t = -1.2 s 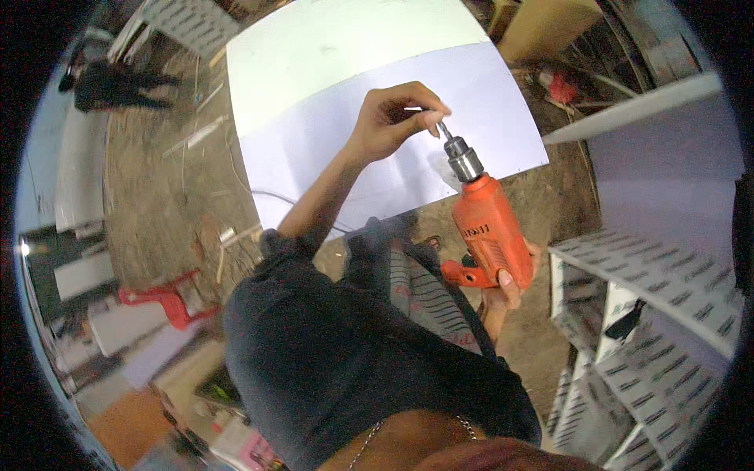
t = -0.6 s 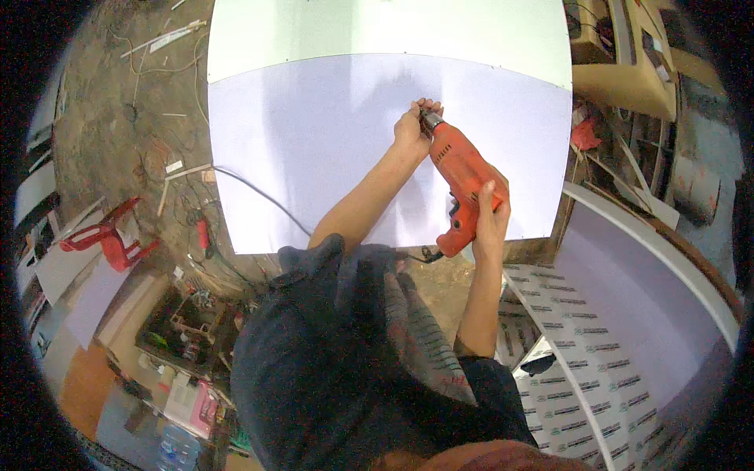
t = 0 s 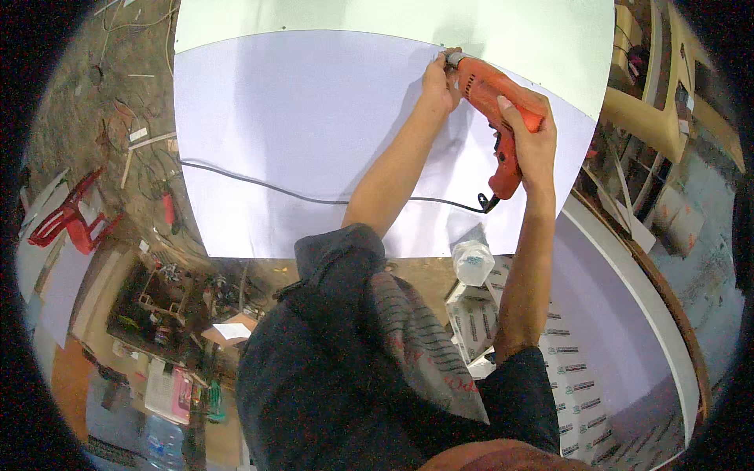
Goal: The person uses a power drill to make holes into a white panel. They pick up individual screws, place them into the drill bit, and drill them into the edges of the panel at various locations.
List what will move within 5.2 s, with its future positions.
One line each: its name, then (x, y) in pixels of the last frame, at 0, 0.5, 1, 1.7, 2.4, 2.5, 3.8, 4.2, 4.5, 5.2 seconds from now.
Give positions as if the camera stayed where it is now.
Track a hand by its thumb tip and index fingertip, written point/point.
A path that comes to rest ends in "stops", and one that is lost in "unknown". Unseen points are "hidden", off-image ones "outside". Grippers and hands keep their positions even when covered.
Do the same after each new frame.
orange power drill: (497, 100) (488, 115) (485, 111) (478, 110) (481, 90) (482, 88) (467, 309) (454, 340) (452, 351) (342, 382)
clear plastic screw container: (472, 261) (472, 261) (472, 261) (472, 261) (472, 261) (472, 261) hidden (460, 255) (408, 238) (343, 175)
left hand: (438, 53)/(457, 49) (434, 69)/(450, 65) (434, 69)/(447, 64) (428, 72)/(442, 69) (433, 55)/(448, 58) (432, 56)/(448, 59) (467, 248)/(469, 217) (460, 252)/(452, 244) (410, 231)/(401, 225) outside
right hand: (505, 102)/(515, 97) (500, 117)/(509, 110) (497, 113)/(507, 108) (489, 110)/(500, 105) (472, 81)/(488, 85) (471, 82)/(487, 85) (473, 332)/(466, 312) (453, 357)/(449, 338) (450, 367)/(449, 349) (346, 401)/(354, 381)

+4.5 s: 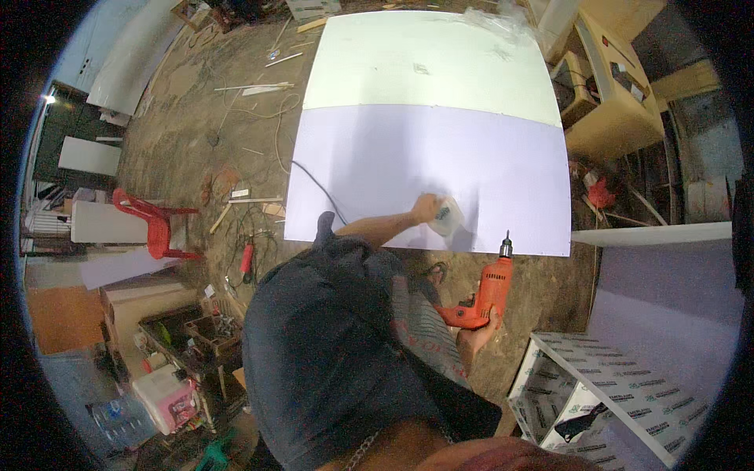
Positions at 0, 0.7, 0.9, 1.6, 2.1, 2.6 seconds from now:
orange power drill: (492, 290) (370, 256) (357, 241) (348, 243) (341, 251) (304, 260)
clear plastic screw container: (445, 217) (397, 167) (397, 167) (397, 167) (402, 177) (400, 181)
left hand: (443, 200)/(438, 204) (158, 276)/(166, 284) (110, 296)/(113, 313) (65, 241)/(61, 217) (389, 169)/(394, 167) (388, 172)/(390, 171)
right hand: (494, 308)/(490, 296) (368, 279)/(382, 268) (360, 264)/(372, 252) (346, 259)/(359, 253) (332, 270)/(352, 267) (284, 270)/(305, 279)

